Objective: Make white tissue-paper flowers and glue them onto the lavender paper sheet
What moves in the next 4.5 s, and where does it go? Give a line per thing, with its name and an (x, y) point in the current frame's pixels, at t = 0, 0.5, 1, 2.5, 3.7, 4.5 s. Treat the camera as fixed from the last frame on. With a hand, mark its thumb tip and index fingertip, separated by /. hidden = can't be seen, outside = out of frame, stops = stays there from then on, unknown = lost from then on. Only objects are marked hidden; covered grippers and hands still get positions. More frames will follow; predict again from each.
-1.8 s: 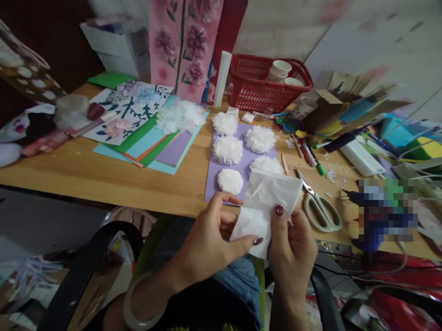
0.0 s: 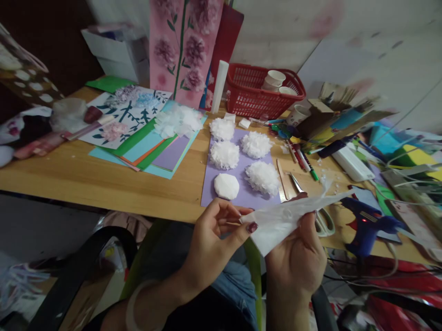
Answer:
white tissue sheet: (285, 219) (264, 209) (273, 213) (277, 225) (256, 228) (250, 243)
left hand: (259, 224)/(241, 219) (238, 199)/(226, 193) (232, 202)/(219, 199) (230, 202)/(219, 197) (228, 199)/(217, 202) (253, 218)/(242, 215)
right hand: (312, 208)/(307, 198) (287, 208)/(304, 202) (292, 220)/(316, 214) (295, 233)/(320, 224) (294, 233)/(318, 229) (256, 235)/(267, 220)

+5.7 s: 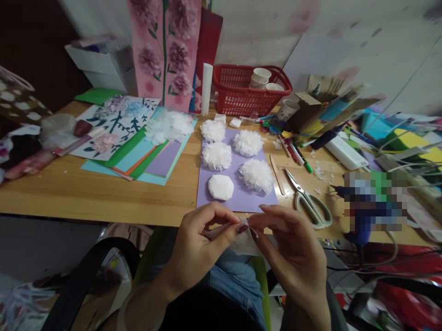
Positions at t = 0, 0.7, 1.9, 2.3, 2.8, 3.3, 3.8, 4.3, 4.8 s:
white tissue sheet: (242, 242) (238, 248) (262, 232) (254, 228) (255, 229) (260, 223) (264, 219) (260, 223) (257, 231)
left hand: (241, 222)/(238, 226) (247, 224)/(234, 211) (258, 211)/(245, 205) (231, 204)/(236, 206) (240, 207)/(238, 204) (264, 229)/(262, 223) (255, 218)/(246, 228) (252, 213)/(249, 208) (240, 202)/(240, 215)
right hand: (256, 233)/(263, 211) (247, 231)/(246, 231) (286, 217)/(286, 221) (301, 212)/(296, 216) (273, 215)/(268, 231) (282, 207)/(278, 223) (295, 198)/(290, 225) (285, 202)/(282, 220) (290, 208)/(280, 215)

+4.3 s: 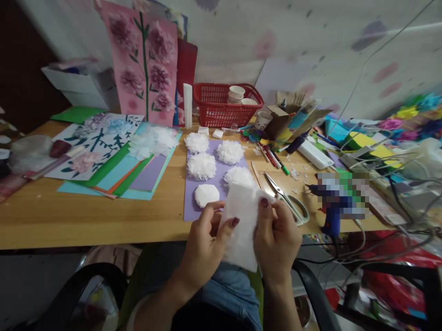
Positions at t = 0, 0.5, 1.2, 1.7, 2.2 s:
white tissue sheet: (242, 226) (240, 234) (228, 291) (270, 236) (231, 218)
left hand: (234, 217)/(232, 213) (222, 209)/(224, 221) (238, 251)/(235, 269) (201, 225)/(200, 240) (231, 213)/(229, 212)
right hand: (262, 205)/(261, 222) (265, 209)/(259, 216) (237, 253)/(243, 256) (302, 217)/(297, 234) (274, 209)/(267, 224)

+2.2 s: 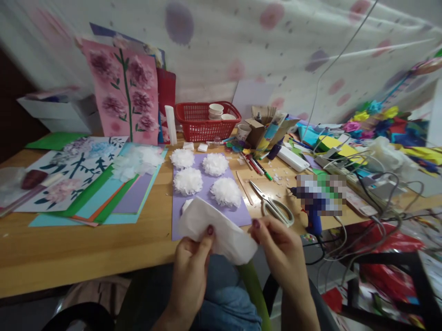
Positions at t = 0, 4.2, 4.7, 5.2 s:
white tissue sheet: (218, 230) (179, 223) (188, 229) (186, 226)
scissors with pale handles: (269, 203) (236, 267) stops
left hand: (215, 225)/(216, 224) (184, 244)/(180, 237) (193, 251)/(190, 242) (190, 248)/(188, 236)
right hand: (255, 216)/(253, 231) (266, 265)/(215, 309) unknown

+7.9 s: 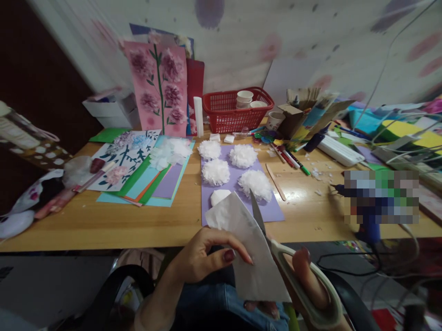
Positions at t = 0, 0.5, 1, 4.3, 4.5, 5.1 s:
white tissue sheet: (247, 246) (245, 242) (250, 250) hidden hidden (241, 223)
scissors with pale handles: (276, 253) (276, 251) (276, 249) (308, 206) stops
left hand: (237, 256)/(252, 266) (228, 244)/(246, 261) (239, 255)/(252, 274) unknown

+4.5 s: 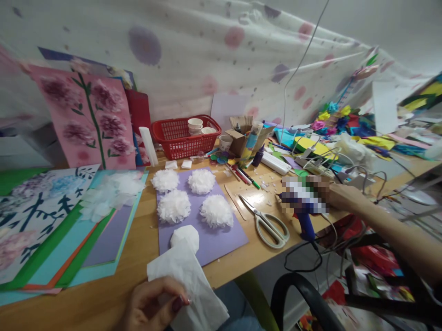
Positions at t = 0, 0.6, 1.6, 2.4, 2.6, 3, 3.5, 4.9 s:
white tissue sheet: hidden (203, 270) (209, 276) (202, 282) (202, 286) (198, 287) (195, 285) (232, 297)

